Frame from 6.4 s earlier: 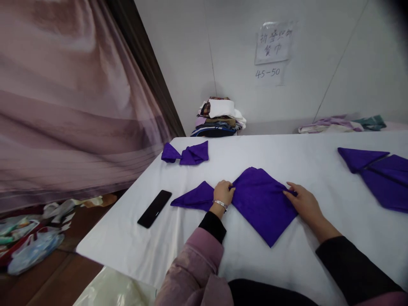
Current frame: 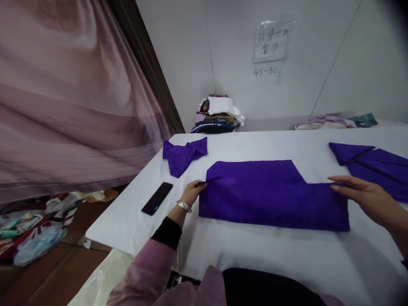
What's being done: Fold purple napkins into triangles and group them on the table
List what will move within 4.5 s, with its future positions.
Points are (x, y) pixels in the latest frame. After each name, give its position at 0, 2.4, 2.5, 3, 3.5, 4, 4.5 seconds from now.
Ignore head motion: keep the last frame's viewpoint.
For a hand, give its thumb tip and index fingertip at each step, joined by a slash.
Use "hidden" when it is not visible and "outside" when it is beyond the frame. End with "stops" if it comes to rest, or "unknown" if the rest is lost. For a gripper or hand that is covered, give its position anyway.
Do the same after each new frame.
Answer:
purple napkin: (269, 196) (266, 207) (266, 207) (263, 205) (256, 204) stops
left hand: (208, 184)/(207, 186) (205, 196)/(202, 194) (209, 189)/(206, 189) (215, 187)/(212, 184) (211, 181)/(206, 174) (211, 180)/(210, 179) (209, 178)/(210, 177)
right hand: (333, 187)/(328, 180) (302, 237)/(291, 223) (293, 235)/(281, 222) (240, 197)/(232, 191) (216, 183)/(213, 183) (214, 183)/(213, 184) (213, 178)/(213, 180)

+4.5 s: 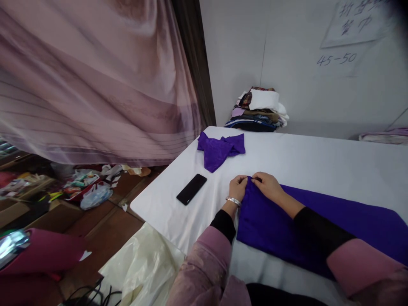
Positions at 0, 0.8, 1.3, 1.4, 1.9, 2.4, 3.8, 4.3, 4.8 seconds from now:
purple napkin: (309, 224) (315, 229) (316, 227) (315, 227) (300, 220) (303, 221) (349, 245) stops
left hand: (248, 179)/(249, 179) (247, 178)/(247, 180) (245, 177)/(246, 181) (245, 178)/(245, 180) (241, 176)/(241, 177) (242, 174)/(240, 174) (305, 241)/(296, 216) (240, 213)/(229, 198) (264, 192)/(253, 179)
right hand: (253, 180)/(252, 182) (269, 186)/(265, 184) (281, 186)/(278, 186) (280, 187)/(276, 185) (282, 205)/(278, 189) (334, 220)/(333, 202) (309, 248)/(305, 222) (310, 253)/(309, 226) (309, 252)/(308, 226)

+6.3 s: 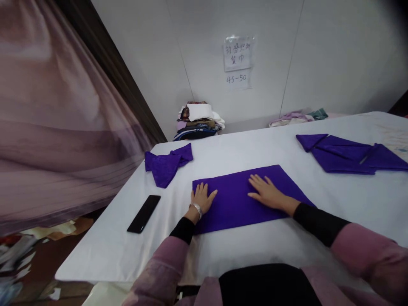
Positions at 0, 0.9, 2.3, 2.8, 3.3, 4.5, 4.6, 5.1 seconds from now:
left hand: (216, 192)/(208, 185) (228, 188)/(219, 180) (222, 186)/(213, 179) (217, 184)/(207, 179) unknown
right hand: (249, 193)/(247, 179) (260, 198)/(261, 183) (231, 184)/(232, 175) (275, 173)/(279, 166) (225, 207)/(225, 191) (242, 224)/(238, 203) (255, 221)/(251, 201) (300, 214)/(291, 200)

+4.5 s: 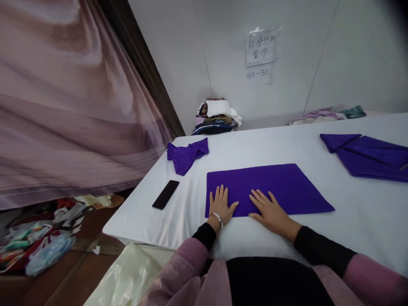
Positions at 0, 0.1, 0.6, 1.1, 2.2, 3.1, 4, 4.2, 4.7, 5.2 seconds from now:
purple napkin: (262, 190) (262, 190) (262, 190) (262, 190) (282, 189) (284, 187) (284, 189) (282, 188) (282, 187) (285, 186)
left hand: (236, 201)/(226, 188) (230, 202)/(219, 189) (210, 205)/(201, 193) (209, 206)/(202, 196) (267, 209)/(267, 196) (270, 216)/(273, 201) (269, 214)/(271, 204) stops
right hand: (251, 214)/(249, 195) (264, 213)/(262, 195) (314, 213)/(305, 198) (259, 220)/(252, 202) (280, 198)/(273, 184) unknown

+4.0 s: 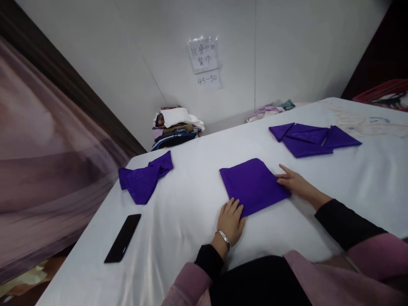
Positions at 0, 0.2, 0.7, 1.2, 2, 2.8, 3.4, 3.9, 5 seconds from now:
left hand: (244, 217)/(244, 206) (244, 216)/(244, 205) (244, 216)/(244, 205) (246, 218)/(245, 206) (240, 184)/(232, 174) (242, 187)/(231, 177) (241, 187)/(232, 177) (237, 185)/(231, 176) (259, 219)/(245, 196)
right hand: (276, 181)/(279, 165) (286, 186)/(288, 169) (286, 189)/(280, 169) (277, 193)/(271, 178) (256, 210)/(248, 192) (242, 185)/(238, 171) (245, 169)/(246, 159) (238, 186)/(235, 173) (235, 187)/(232, 174)

